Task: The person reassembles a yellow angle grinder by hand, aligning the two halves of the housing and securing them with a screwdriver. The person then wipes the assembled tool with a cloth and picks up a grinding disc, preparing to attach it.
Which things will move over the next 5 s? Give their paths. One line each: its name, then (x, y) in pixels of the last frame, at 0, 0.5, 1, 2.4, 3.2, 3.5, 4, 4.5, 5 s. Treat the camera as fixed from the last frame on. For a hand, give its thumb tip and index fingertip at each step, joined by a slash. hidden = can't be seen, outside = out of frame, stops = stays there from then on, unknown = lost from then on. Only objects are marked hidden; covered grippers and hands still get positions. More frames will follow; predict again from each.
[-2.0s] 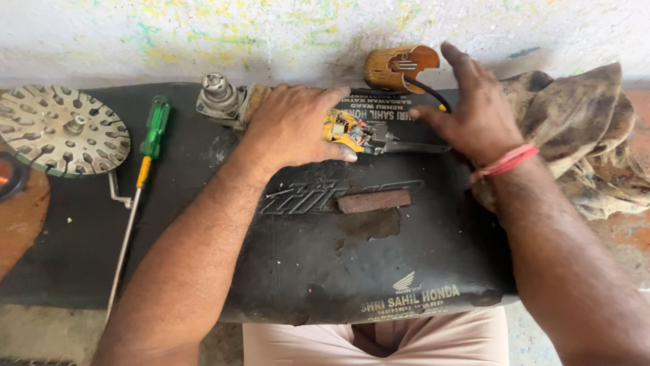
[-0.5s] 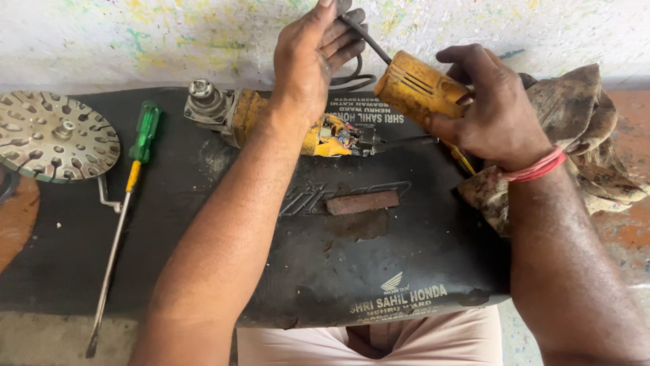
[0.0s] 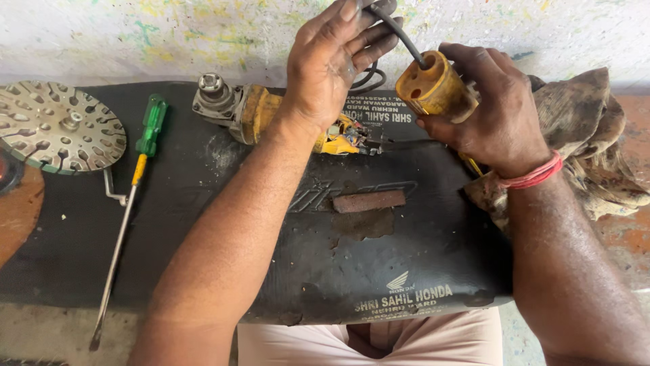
yellow angle grinder body: (276, 118) (276, 118) (276, 118) (276, 118) (277, 103) (276, 106) (278, 91) stops
yellow rear housing cover: (437, 89) (436, 97) (437, 132) (442, 139) (454, 103) (465, 75) (464, 60) (457, 68) (436, 91)
black power cord: (401, 36) (408, 31) (416, 38) (416, 60) (445, 4) outside outside outside (469, 15)
left hand: (342, 18)/outside (334, 17)/outside (337, 23)/outside (391, 112)/(396, 13) (313, 144)/(303, 70) (308, 145)/(298, 79) (313, 123)/(291, 65) (312, 125)/(290, 65) (312, 124)/(293, 71)
right hand: (425, 122)/(443, 52) (421, 132)/(458, 43) (439, 124)/(439, 62) (450, 154)/(438, 101) (467, 113)/(473, 64) (491, 84)/(493, 36) (482, 77)/(505, 17) (503, 55)/(498, 38) (470, 82)/(465, 58)

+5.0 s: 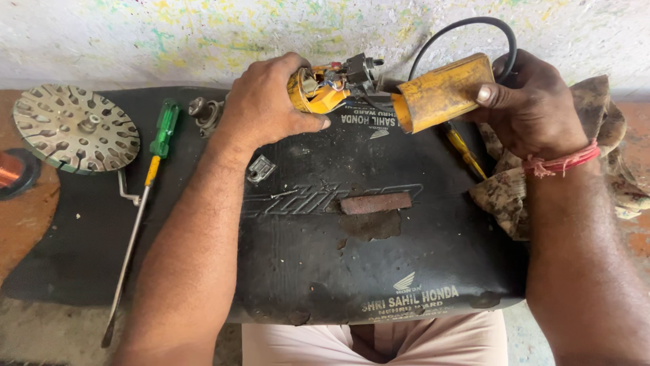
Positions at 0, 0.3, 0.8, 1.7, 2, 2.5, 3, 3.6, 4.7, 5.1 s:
yellow angle grinder body: (292, 95) (293, 95) (294, 93) (299, 92) (299, 94) (300, 96) (281, 105) (282, 105) stops
yellow rear housing cover: (445, 94) (467, 66) (450, 75) (437, 65) (432, 68) (433, 66) (425, 70) (418, 75) (376, 98) (377, 99)
black power cord: (477, 20) (515, 16) (507, 8) (506, 7) (504, 7) (500, 5) (495, 3) (495, 8) (485, 17) (485, 15)
left hand: (324, 126)/(305, 74) (324, 127)/(304, 69) (324, 125)/(305, 73) (323, 122)/(305, 56) (325, 123)/(308, 58) (321, 125)/(314, 63) (354, 126)/(336, 37) (375, 127)/(363, 33) (341, 148)/(341, 28) (323, 146)/(326, 74)
right hand: (478, 85)/(473, 62) (492, 76)/(490, 46) (486, 73)/(507, 60) (446, 91)/(471, 43) (437, 93)/(478, 46) (442, 83)/(468, 46) (440, 92)/(465, 38) (429, 95)/(461, 47) (390, 116)/(408, 79) (401, 121)/(411, 80)

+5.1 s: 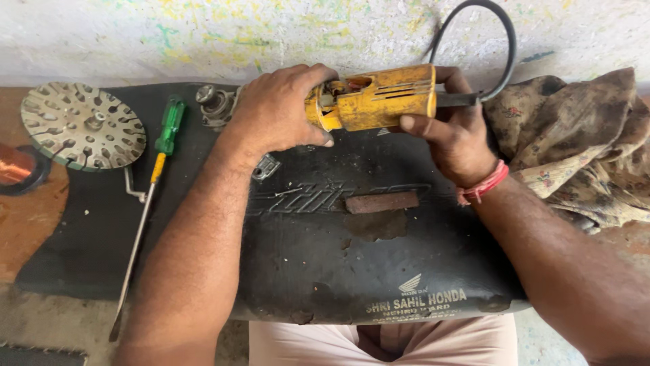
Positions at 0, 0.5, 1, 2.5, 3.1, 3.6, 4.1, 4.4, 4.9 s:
yellow angle grinder body: (289, 107) (289, 108) (288, 108) (312, 112) (310, 109) (312, 110) (315, 112) (315, 112) (309, 112)
yellow rear housing cover: (383, 98) (380, 102) (378, 102) (408, 88) (406, 88) (405, 91) (412, 95) (406, 97) (397, 94)
black power cord: (498, 10) (494, 21) (492, 18) (549, 16) (534, 2) (545, 10) (545, 16) (545, 19) (538, 16)
left hand: (328, 146)/(331, 73) (326, 147)/(330, 75) (328, 148)/(330, 74) (374, 135)/(356, 68) (373, 136)/(356, 67) (357, 148)/(344, 66) (351, 141)/(345, 79) stops
right hand: (408, 121)/(419, 79) (407, 129)/(413, 84) (407, 134)/(411, 80) (462, 106)/(453, 55) (455, 92)/(439, 54) (451, 99)/(439, 55) (471, 85)/(437, 61) (460, 96)/(430, 64) (456, 89)/(416, 70)

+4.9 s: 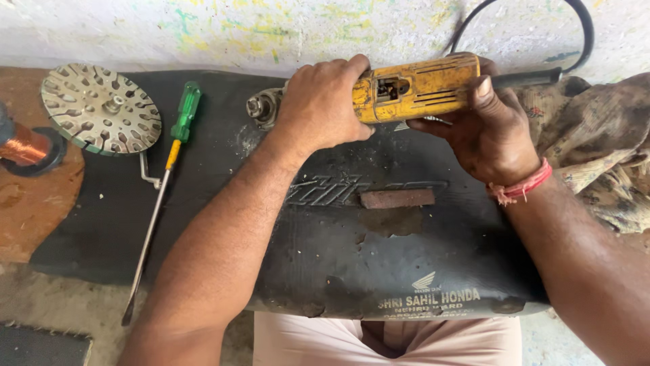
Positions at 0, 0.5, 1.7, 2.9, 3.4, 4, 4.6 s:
yellow angle grinder body: (329, 104) (336, 104) (330, 94) (355, 99) (311, 74) (287, 88) (288, 93)
yellow rear housing cover: (425, 88) (435, 94) (427, 81) (455, 90) (381, 38) (376, 94) (361, 96)
black power cord: (583, 12) (577, 13) (596, 22) (604, 23) (496, 52) (544, 40) (543, 55)
small metal screw: (306, 183) (306, 183) (306, 183) (306, 183) (306, 183) (365, 137) (438, 80)
left hand: (369, 134)/(366, 68) (372, 133)/(374, 67) (368, 123)/(375, 55) (389, 132)/(394, 62) (351, 103)/(341, 35) (328, 129)/(341, 66) (331, 119)/(323, 69)
right hand: (489, 85)/(444, 65) (470, 78)/(463, 65) (466, 89)/(465, 43) (477, 96)/(491, 50) (375, 155)/(376, 134) (308, 199)/(306, 189) (460, 78)/(468, 69)

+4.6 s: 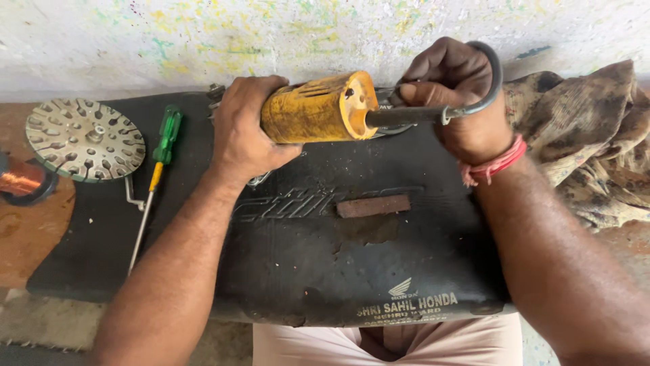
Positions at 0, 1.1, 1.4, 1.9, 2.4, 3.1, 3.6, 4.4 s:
yellow rear housing cover: (325, 108) (332, 109) (333, 109) (334, 106) (333, 108) (331, 106) (336, 99) (336, 97)
black power cord: (492, 55) (480, 50) (483, 49) (486, 49) (486, 55) (479, 48) (479, 42) (481, 37)
yellow and black screwdriver: (447, 156) (447, 156) hidden hidden hidden hidden (463, 147) hidden
small metal screw: (391, 88) (396, 101) (382, 100) (377, 98) (368, 99) (368, 92) (368, 88) (369, 86)
left hand: (300, 132)/(284, 86) (305, 130)/(285, 81) (307, 132)/(285, 81) (305, 132)/(286, 80) (308, 130)/(286, 81) (328, 143)/(294, 64) (339, 127)/(311, 76) (343, 129)/(306, 68)
right hand: (411, 85)/(418, 76) (422, 101)/(416, 99) (403, 98)/(400, 96) (387, 100)/(398, 103) (382, 110)/(385, 108) (398, 103)/(382, 106) (449, 124)/(470, 110) (565, 39)/(563, 13)

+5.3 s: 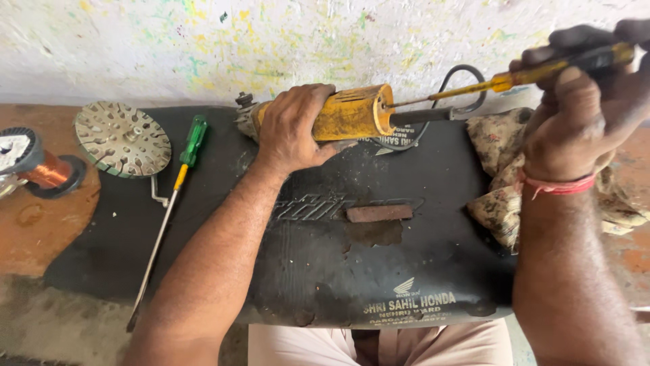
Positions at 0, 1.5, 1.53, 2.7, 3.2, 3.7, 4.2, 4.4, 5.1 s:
yellow and black screwdriver: (528, 75) (526, 79) (526, 79) (522, 82) (520, 80) (515, 82) (517, 73) (520, 74) (512, 80)
right hand: (578, 67)/(614, 33) (571, 66)/(616, 48) (570, 66)/(615, 47) (545, 68)/(610, 13) (539, 65)/(604, 16) (526, 72)/(602, 18) (538, 64)/(596, 19) (533, 57)/(592, 20) (531, 62)/(600, 11)

